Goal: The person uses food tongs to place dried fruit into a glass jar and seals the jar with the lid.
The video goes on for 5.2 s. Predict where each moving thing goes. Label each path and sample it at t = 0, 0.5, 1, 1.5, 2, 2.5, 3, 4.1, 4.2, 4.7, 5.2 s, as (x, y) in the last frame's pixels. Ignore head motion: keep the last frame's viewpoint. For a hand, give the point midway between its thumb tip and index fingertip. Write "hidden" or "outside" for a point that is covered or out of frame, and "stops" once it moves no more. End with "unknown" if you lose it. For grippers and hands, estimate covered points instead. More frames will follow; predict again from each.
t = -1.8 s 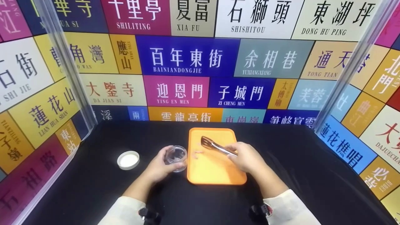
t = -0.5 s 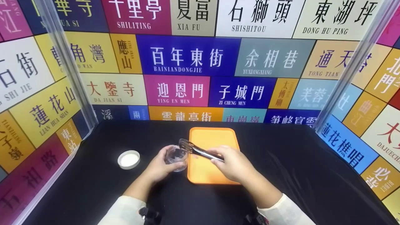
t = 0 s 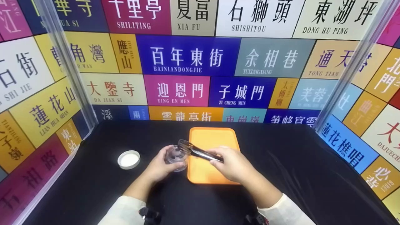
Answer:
metal food tongs: (202, 153) (210, 147) (216, 150) (217, 154) (218, 154) (218, 151) (217, 147) (202, 153) (202, 153) (202, 152) (209, 147)
small dried fruit piece: hidden hidden hidden hidden (199, 151) (198, 149) (196, 142) (177, 145) (176, 145) hidden hidden
right hand: (211, 155) (219, 148) (226, 150) (226, 155) (228, 155) (227, 152) (226, 148) (212, 154) (212, 154) (212, 153) (218, 149)

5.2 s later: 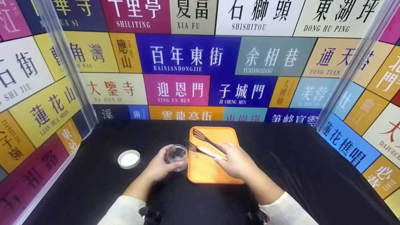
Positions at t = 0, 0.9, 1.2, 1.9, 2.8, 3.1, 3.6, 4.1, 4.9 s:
metal food tongs: (209, 147) (214, 156) (214, 157) (214, 153) (207, 149) (202, 151) (199, 153) (198, 153) (206, 147)
small dried fruit piece: (196, 155) (196, 155) (194, 154) (193, 150) (183, 139) (178, 142) (174, 143) hidden hidden
right hand: (218, 148) (223, 157) (222, 158) (223, 154) (216, 151) (213, 153) (210, 155) (209, 155) (214, 149)

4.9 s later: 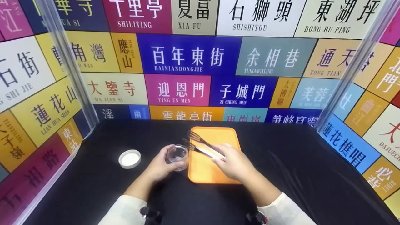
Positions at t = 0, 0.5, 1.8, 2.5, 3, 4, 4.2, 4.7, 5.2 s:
metal food tongs: (206, 147) (204, 148) (187, 150) (185, 150) (186, 144) (184, 144) (185, 145) (186, 146) (201, 138)
right hand: (215, 149) (214, 151) (210, 152) (209, 152) (207, 145) (201, 145) (201, 146) (203, 146) (218, 139)

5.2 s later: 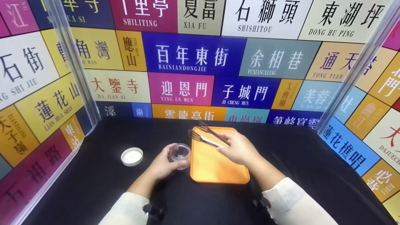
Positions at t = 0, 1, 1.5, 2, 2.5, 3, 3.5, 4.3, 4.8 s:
metal food tongs: (212, 137) (254, 137) (259, 141) (261, 142) (263, 142) (261, 149) stops
right hand: (221, 138) (263, 138) (267, 143) (270, 145) (272, 145) (264, 130) (231, 132) (194, 144) (186, 146)

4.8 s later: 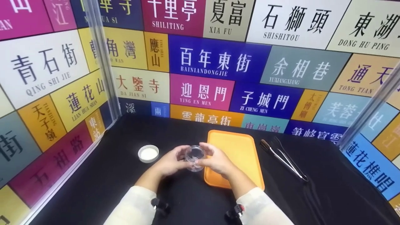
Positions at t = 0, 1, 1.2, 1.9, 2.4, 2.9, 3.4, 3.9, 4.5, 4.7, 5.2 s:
clear glass jar: (194, 157) (196, 158) (195, 157) (196, 158) (195, 158) (195, 157) (196, 158) (196, 155) (200, 150) stops
round white jar lid: (148, 154) (148, 154) (148, 154) (150, 153) (151, 151) (154, 145) (163, 142) (170, 141) (175, 141) (177, 140) (183, 139)
left hand: (196, 152) (180, 143) (172, 139) (155, 139) (156, 146) (158, 140) (168, 136) (175, 136) (179, 137) (181, 137) (186, 135)

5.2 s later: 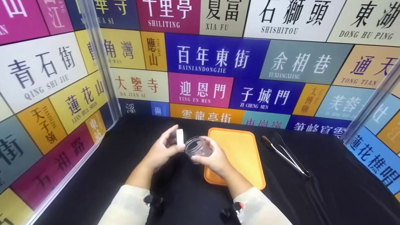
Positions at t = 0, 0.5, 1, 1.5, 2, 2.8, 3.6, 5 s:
round white jar lid: (180, 138) (184, 139) (186, 144) (189, 148) (191, 151) stops
left hand: (185, 133) (189, 136) (192, 140) (196, 143) (197, 148) (196, 144) (195, 143) (197, 146)
right hand: (200, 144) (199, 146) (197, 148) (197, 150) (196, 151) stops

